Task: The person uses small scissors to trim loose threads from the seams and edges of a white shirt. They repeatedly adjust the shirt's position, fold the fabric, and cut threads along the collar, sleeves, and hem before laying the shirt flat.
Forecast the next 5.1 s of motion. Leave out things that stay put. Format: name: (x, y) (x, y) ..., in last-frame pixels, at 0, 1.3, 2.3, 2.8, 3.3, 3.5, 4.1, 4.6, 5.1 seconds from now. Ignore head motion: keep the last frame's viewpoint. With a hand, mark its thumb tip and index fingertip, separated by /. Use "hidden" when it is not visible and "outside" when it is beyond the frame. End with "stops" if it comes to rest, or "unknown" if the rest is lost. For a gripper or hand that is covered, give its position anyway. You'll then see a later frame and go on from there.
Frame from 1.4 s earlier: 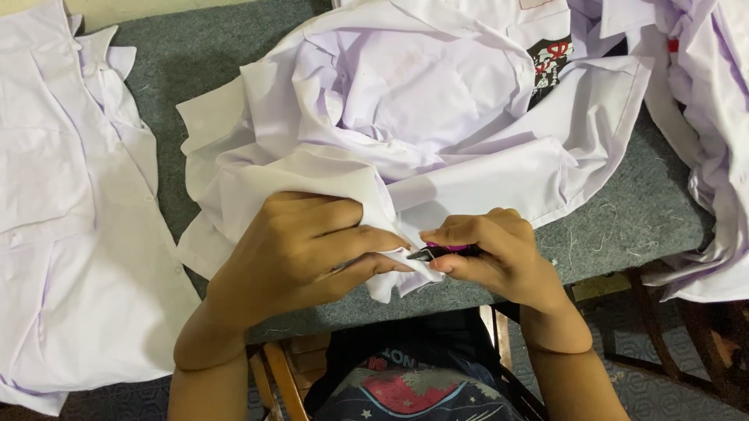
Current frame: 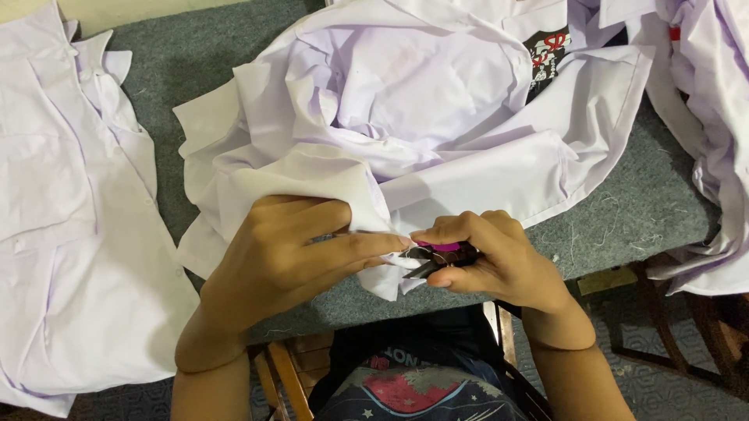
white short-sleeved shirt with badge: (410, 140) (409, 142) (410, 141) (408, 141) (408, 142) (408, 141) (408, 141) (409, 142) (400, 153)
black and pink thread snips: (442, 254) (441, 255) (447, 246) (441, 256) (441, 252) (440, 253) (443, 257) (456, 251) (576, 214)
left hand: (387, 249)/(402, 238) (390, 260)/(401, 241) (389, 259)/(403, 245) (392, 254)/(405, 243) (394, 258)/(403, 245) (395, 262)/(406, 243) (390, 257)/(408, 245) (388, 256)/(407, 247) (287, 313)/(288, 313)
right hand: (434, 282)/(421, 238) (429, 282)/(424, 237) (442, 271)/(430, 228) (436, 279)/(424, 242) (432, 275)/(424, 242) (434, 278)/(427, 243) (432, 283)/(428, 244) (444, 276)/(437, 244) (560, 232)/(575, 225)

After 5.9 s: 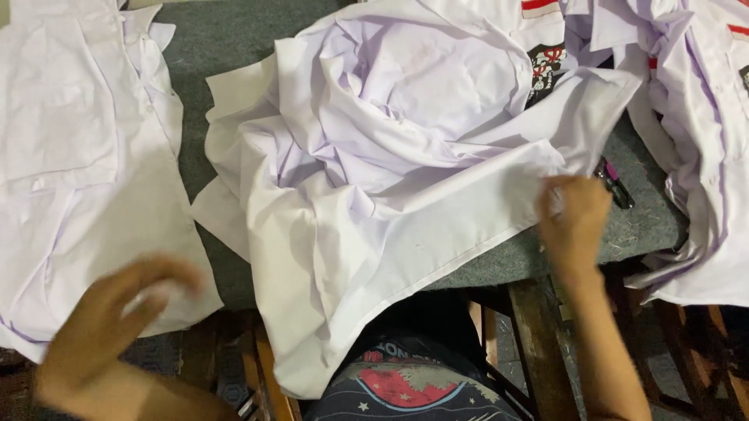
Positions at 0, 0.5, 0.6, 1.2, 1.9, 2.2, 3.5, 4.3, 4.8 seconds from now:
white short-sleeved shirt with badge: (392, 175) (394, 174) (396, 171) (398, 167) (362, 189) (384, 197) (392, 182) (395, 186) (402, 186)
left hand: (169, 293)/(195, 287) (215, 121)/(198, 111) (225, 111)/(197, 103) (205, 116)/(204, 127) (59, 227)/outside (130, 248)/(88, 221) (67, 167)/(33, 164) (53, 117)/(58, 105) (199, 189)/(173, 159)
right hand: (549, 179)/(547, 181) (440, 241)/(443, 239) (487, 224)/(495, 229) (571, 158)/(603, 138) outside (470, 196)/(472, 176) (569, 220)/(532, 201) (599, 249)/(601, 238) (511, 294)/(471, 293)

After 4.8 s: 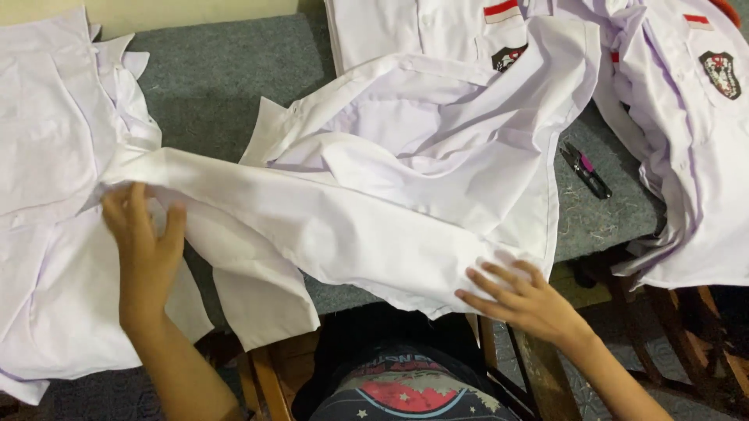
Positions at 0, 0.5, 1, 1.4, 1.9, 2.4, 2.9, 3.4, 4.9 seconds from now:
white short-sleeved shirt with badge: (386, 193) (385, 211) (370, 220) (404, 216) (406, 208) (410, 209) (410, 186) (388, 193) (392, 215)
left hand: (180, 210)/(152, 183) (209, 323)/(188, 274) (156, 286)/(86, 247) (180, 172)/(228, 176) (225, 185)/(226, 193) (288, 137)/(291, 109) (206, 72)/(189, 71) (205, 140)/(189, 114) (231, 135)/(214, 168)
right hand: (500, 292)/(459, 294) (556, 249)/(550, 241) (559, 228)/(545, 210) (609, 215)/(591, 214) (604, 209)/(612, 209) (614, 69)/(623, 63) (693, 35)/(713, 23) (514, 137)/(533, 68) (562, 135)/(577, 143)

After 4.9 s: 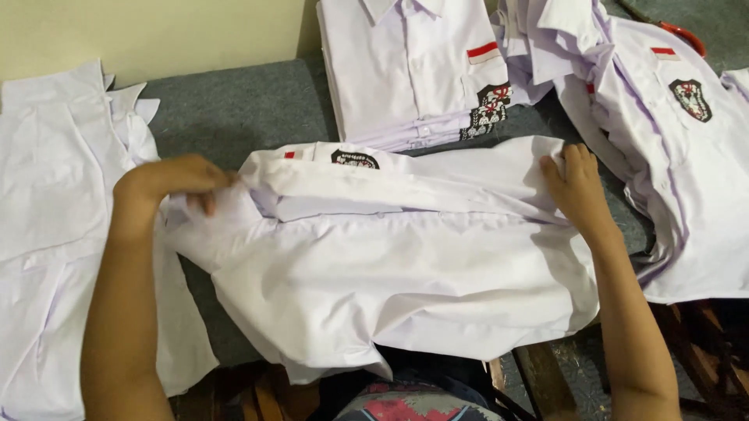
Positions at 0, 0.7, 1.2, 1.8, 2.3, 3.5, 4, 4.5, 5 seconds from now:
white short-sleeved shirt with badge: (392, 246) (388, 240) (377, 222) (381, 229) (398, 226) (391, 235) (389, 235) (390, 233) (384, 239)
left hand: (237, 177)/(221, 208) (216, 168)/(229, 168) (208, 194)/(213, 152) (213, 316)/(226, 278) (235, 253)/(230, 247) (249, 212)/(262, 186) (225, 180)/(224, 197) (242, 232)/(242, 229) (232, 261)/(212, 288)
right hand: (547, 164)/(563, 170) (577, 170)/(580, 168) (551, 130)/(556, 105) (564, 143)/(568, 142) (561, 131)/(574, 104) (549, 213)/(544, 196) (549, 188)/(540, 187) (599, 155)/(596, 172) (605, 182)/(585, 180)

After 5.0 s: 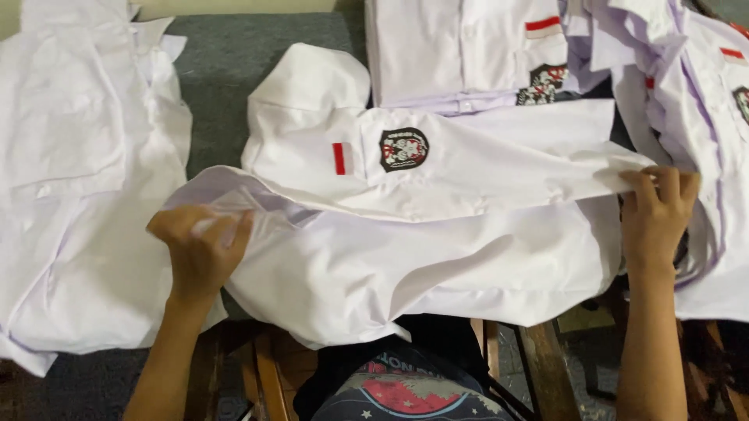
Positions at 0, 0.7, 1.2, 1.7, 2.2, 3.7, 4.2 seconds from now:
left hand: (252, 211)/(229, 237) (287, 260)/(275, 222) (249, 211)/(245, 214) (274, 207)/(270, 204) (274, 211)/(274, 209) (279, 203)/(280, 206) (276, 203)/(280, 210)
right hand: (650, 181)/(628, 176) (294, 206)/(290, 181) (291, 183)/(290, 182) (289, 217)/(298, 204) (296, 198)/(302, 205) (295, 204)/(295, 199) (282, 202)/(296, 206)

